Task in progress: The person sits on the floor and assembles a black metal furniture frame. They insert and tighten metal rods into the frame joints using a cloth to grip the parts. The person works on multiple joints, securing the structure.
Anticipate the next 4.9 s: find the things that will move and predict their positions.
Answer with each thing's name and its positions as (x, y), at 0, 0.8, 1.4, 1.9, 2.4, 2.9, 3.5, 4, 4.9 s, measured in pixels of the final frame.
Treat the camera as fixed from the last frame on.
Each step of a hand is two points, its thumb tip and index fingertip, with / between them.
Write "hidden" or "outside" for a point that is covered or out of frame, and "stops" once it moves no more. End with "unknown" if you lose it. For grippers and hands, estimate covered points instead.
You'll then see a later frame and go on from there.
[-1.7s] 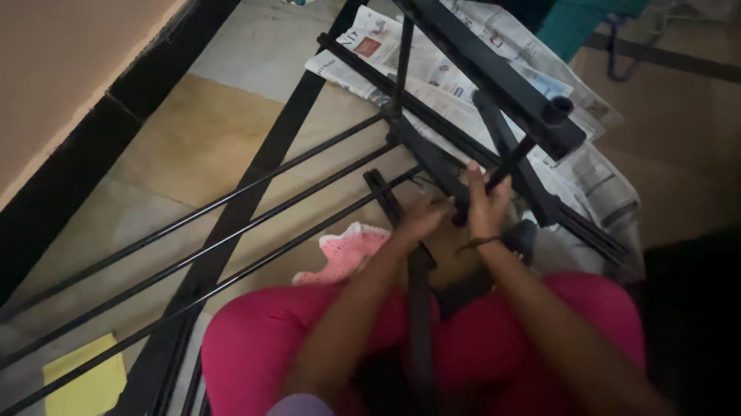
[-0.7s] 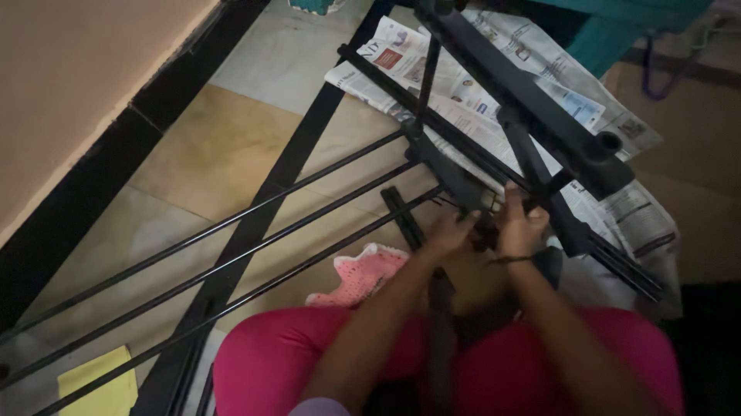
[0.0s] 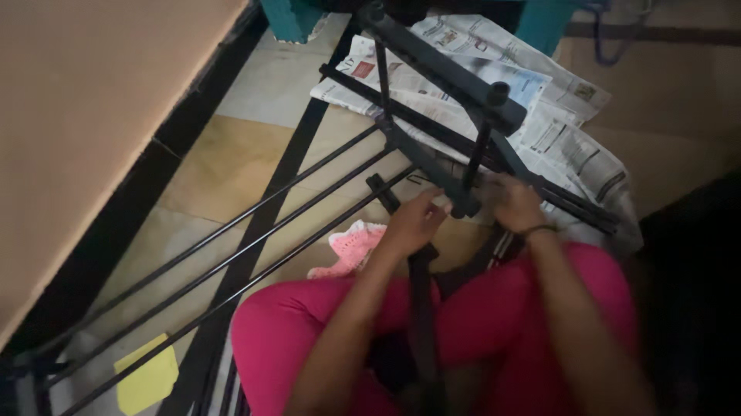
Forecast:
left hand: (447, 210)/(441, 192) (469, 185)/(460, 182) (469, 189)/(463, 182) (499, 168)/(503, 174) (498, 164)/(486, 179) (497, 161)/(486, 173) (494, 151)/(490, 163) (491, 159)/(484, 171) (468, 185)/(459, 154)
right hand: (491, 196)/(489, 174) (460, 216)/(464, 200) (458, 218)/(465, 207) (461, 222)/(471, 207) (450, 221)/(457, 213) (455, 214)/(467, 202) (450, 221)/(462, 207) (453, 220)/(461, 212) (447, 203)/(456, 200)

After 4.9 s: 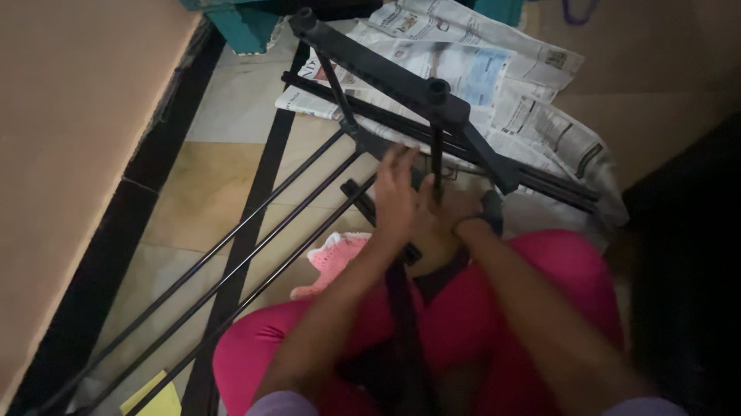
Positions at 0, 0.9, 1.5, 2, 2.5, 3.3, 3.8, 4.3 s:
left hand: (433, 179)/(418, 149) (420, 136)/(452, 176) (427, 136)/(449, 169) (423, 163)/(422, 140) (460, 158)/(462, 161) (463, 137)/(462, 157) (452, 138)/(452, 150) (428, 186)/(413, 163)
right hand: (428, 196)/(438, 190) (424, 203)/(437, 188) (434, 206)/(453, 188) (428, 199)/(440, 192) (424, 208)/(437, 186) (427, 196)/(443, 169) (436, 187)/(446, 171) (434, 173)/(438, 170)

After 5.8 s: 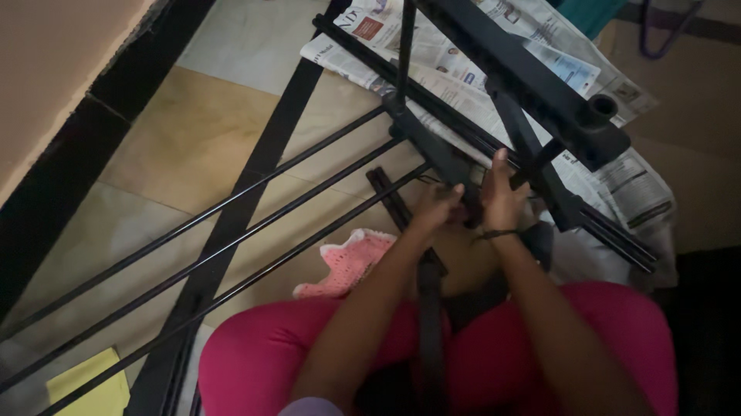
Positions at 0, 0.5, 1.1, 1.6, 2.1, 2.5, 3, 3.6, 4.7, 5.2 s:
black metal rack frame: (431, 148) (450, 153) (437, 155) (437, 155) (437, 155) (437, 155) (437, 155) (437, 155) (440, 151) (431, 152)
pink crocheted cloth: (348, 262) (342, 263) (414, 271) (431, 256) (443, 247) (437, 252) (439, 264) (391, 241) (536, 248) (539, 221)
left hand: (461, 187)/(460, 193) (410, 227)/(402, 212) (377, 196)/(389, 192) (384, 198)/(373, 174) (414, 207)/(395, 185) (387, 194)/(360, 164) (415, 225)/(398, 211) (372, 191)/(365, 192) (498, 213)/(491, 170) (506, 197)/(495, 189)
right hand: (505, 153)/(497, 187) (486, 166)/(506, 163) (455, 228)/(459, 186) (469, 194)/(466, 173) (464, 222)/(472, 171) (454, 219)/(460, 177) (458, 217)/(467, 203) (526, 195)/(537, 188) (518, 183)/(514, 175) (502, 231)/(500, 228)

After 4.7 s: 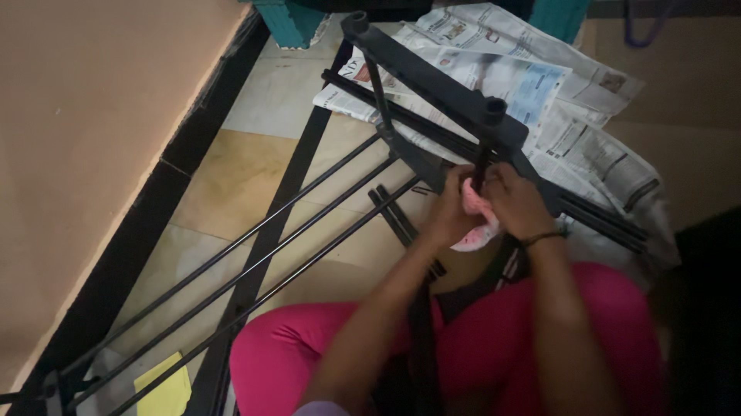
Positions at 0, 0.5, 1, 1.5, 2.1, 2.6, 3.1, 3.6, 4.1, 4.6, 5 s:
pink crocheted cloth: (477, 215) (484, 196) (484, 181) (476, 191) (465, 190) (453, 206) (455, 210) (446, 202) (453, 208) (452, 210) (451, 199)
left hand: (483, 208)/(470, 172) (489, 194)/(479, 189) (472, 203)/(476, 192) (458, 211)/(456, 197) (449, 191)/(454, 197) (446, 207)/(447, 202) (447, 206)/(447, 199) (448, 207)/(445, 200) (450, 205)/(456, 203) stops
right hand: (492, 179)/(491, 173) (490, 223)/(489, 222) (471, 191)/(486, 182) (475, 181)/(510, 165) (470, 186)/(492, 176) (474, 184)/(488, 180) (467, 191)/(472, 185) (472, 175)/(477, 175) (467, 190)/(469, 187) (473, 189)/(483, 180) (458, 192)/(475, 184)

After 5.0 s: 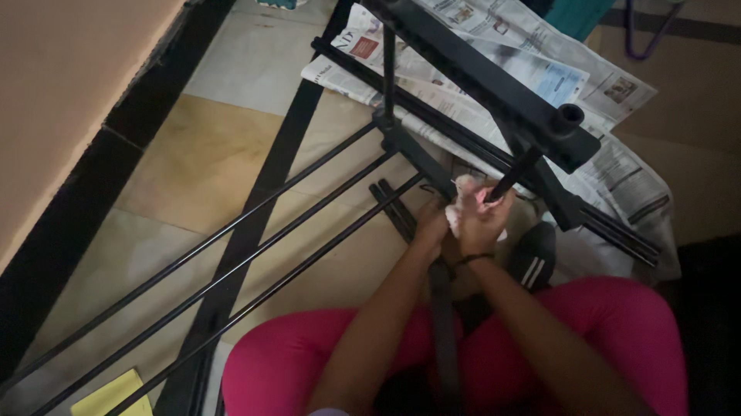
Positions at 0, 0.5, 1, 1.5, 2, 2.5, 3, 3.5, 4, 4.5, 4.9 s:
pink crocheted cloth: (470, 203) (462, 206) (467, 199) (489, 234) (436, 249) (349, 262) stops
left hand: (453, 203)/(459, 201) (451, 206)/(457, 198) (451, 197)/(455, 196) (485, 217)/(463, 183) (427, 223)/(422, 210) (423, 213)/(401, 217) (450, 188)/(453, 197) (460, 200)/(457, 196) (459, 202)/(455, 194) (466, 184)/(449, 177) (489, 174)/(493, 172)
right hand: (467, 189)/(487, 183) (475, 187)/(480, 189) (472, 190)/(482, 180) (503, 214)/(490, 186) (507, 199)/(497, 195) (466, 187)/(472, 181) (485, 163)/(480, 195) (484, 167)/(479, 196) (482, 168)/(480, 201) (488, 205)/(507, 161) (455, 227)/(463, 196)

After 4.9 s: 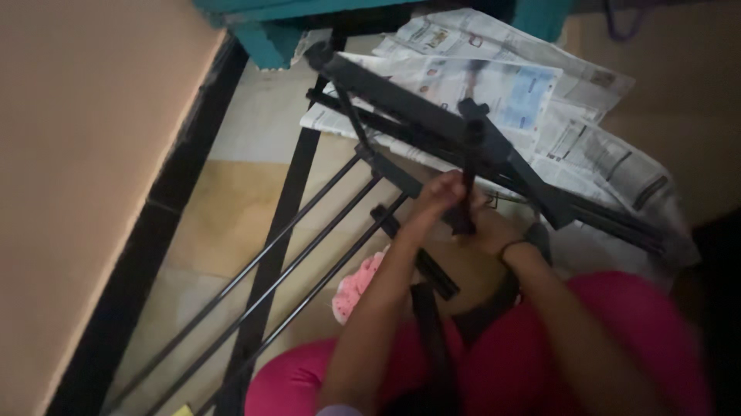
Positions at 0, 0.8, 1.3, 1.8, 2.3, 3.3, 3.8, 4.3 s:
left hand: (464, 189)/(471, 186) (491, 193)/(488, 207) (475, 191)/(424, 159) (475, 192)/(447, 154) (483, 190)/(468, 171) (480, 181)/(470, 170) (476, 181)/(465, 167) (483, 193)/(469, 166)
right hand: (456, 241)/(459, 210) (451, 237)/(455, 213) (472, 214)/(462, 187) (467, 196)/(461, 175) (457, 200)/(459, 174) (487, 192)/(468, 179) (477, 194)/(462, 178) (473, 205)/(472, 178)

